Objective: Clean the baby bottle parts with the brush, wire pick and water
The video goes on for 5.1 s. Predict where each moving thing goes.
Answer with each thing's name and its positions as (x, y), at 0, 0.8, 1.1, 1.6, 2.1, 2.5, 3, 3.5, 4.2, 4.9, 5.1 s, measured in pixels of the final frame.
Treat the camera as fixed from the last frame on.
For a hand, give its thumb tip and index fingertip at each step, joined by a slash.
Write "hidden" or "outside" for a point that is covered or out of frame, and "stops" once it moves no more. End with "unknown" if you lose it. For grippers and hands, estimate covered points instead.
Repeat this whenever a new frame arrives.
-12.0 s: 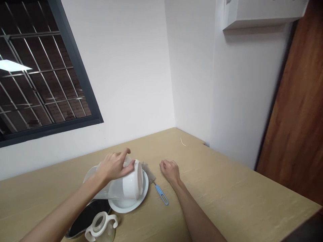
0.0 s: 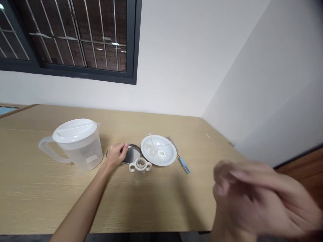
bottle brush with blue handle: (178, 155) (178, 155) (178, 155) (178, 155) (181, 154) (189, 144) (193, 137) (192, 137) (192, 139) (177, 134) (167, 137)
small clear bottle cap: (153, 151) (153, 151) (153, 151) (153, 151) (153, 151) (153, 151) (153, 151) (154, 151) (156, 153) (133, 135) (128, 138)
left hand: (127, 145)/(124, 153) (126, 145)/(126, 152) (126, 145)/(126, 152) (126, 146)/(126, 152) (126, 146)/(126, 152) (127, 146)/(126, 152) (153, 138)/(151, 142) (160, 149)/(158, 145) (162, 156)/(158, 152) (139, 138)/(133, 127) (133, 140)/(126, 130)
right hand: (249, 176)/(252, 181) (187, 144)/(186, 144) (185, 147)/(184, 151) (186, 146)/(184, 151) (180, 160)/(184, 161) (188, 146)/(189, 148) (194, 140)/(193, 142) (193, 141)/(193, 142) (194, 141)/(193, 143) (180, 138)/(178, 138) (172, 142)/(170, 143)

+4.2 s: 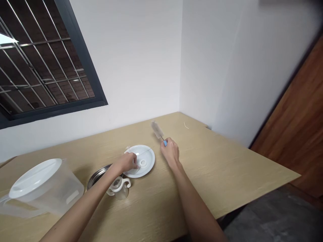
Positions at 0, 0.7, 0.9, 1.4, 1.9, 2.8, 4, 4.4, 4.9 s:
bottle brush with blue handle: (163, 139) (145, 141) (137, 148) (125, 158) (126, 156) (125, 157) (124, 156) (122, 161) (120, 162)
small clear bottle cap: (136, 165) (108, 157) (105, 161) (105, 163) (102, 164) (103, 162) (102, 160) (100, 161) (99, 163)
left hand: (138, 167)/(135, 164) (109, 159)/(101, 150) (106, 162)/(98, 155) (102, 168)/(91, 161) (94, 167)/(89, 161) (96, 168)/(95, 159) (94, 167)/(96, 161) (91, 165)/(99, 163) (91, 166)/(96, 165)
right hand: (164, 141)/(164, 143) (146, 145)/(148, 144) (140, 151)/(141, 152) (130, 162)/(130, 162) (131, 161)/(129, 160) (130, 162)/(129, 162) (129, 162)/(128, 161) (127, 166)/(125, 164) (126, 167)/(124, 165)

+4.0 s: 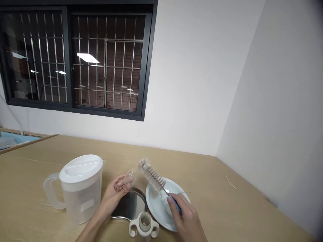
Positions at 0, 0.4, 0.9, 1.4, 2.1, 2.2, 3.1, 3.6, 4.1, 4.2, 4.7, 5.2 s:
bottle brush with blue handle: (164, 189) (160, 194) (158, 195) (162, 189) (159, 192) (162, 189) (161, 191) (160, 193) (160, 194) (159, 195) (162, 191) (159, 195)
right hand: (171, 201)/(167, 198) (168, 205)/(164, 201) (167, 207)/(162, 202) (169, 203)/(166, 198) (167, 205)/(163, 198) (169, 202)/(165, 195) (169, 204)/(165, 198) (168, 204)/(165, 200) (167, 206)/(165, 203) (167, 206)/(164, 203) (169, 204)/(166, 199) (168, 207)/(164, 202)

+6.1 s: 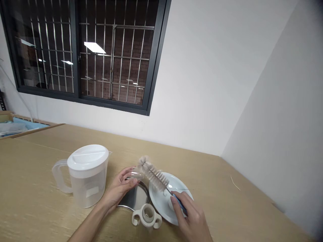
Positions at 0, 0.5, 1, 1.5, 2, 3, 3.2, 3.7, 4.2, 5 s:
small clear bottle cap: (136, 174) (137, 175) (138, 175) (139, 175) (138, 175) (138, 176) (137, 175) (133, 172) (132, 171) (131, 167)
left hand: (136, 179)/(136, 168) (137, 179)/(135, 169) (136, 180)/(135, 167) (136, 181)/(135, 168) (135, 180)/(134, 170) (136, 182)/(133, 166) (135, 180)/(134, 166) (131, 172)/(134, 166) (129, 171)/(135, 169) (125, 167)/(134, 171)

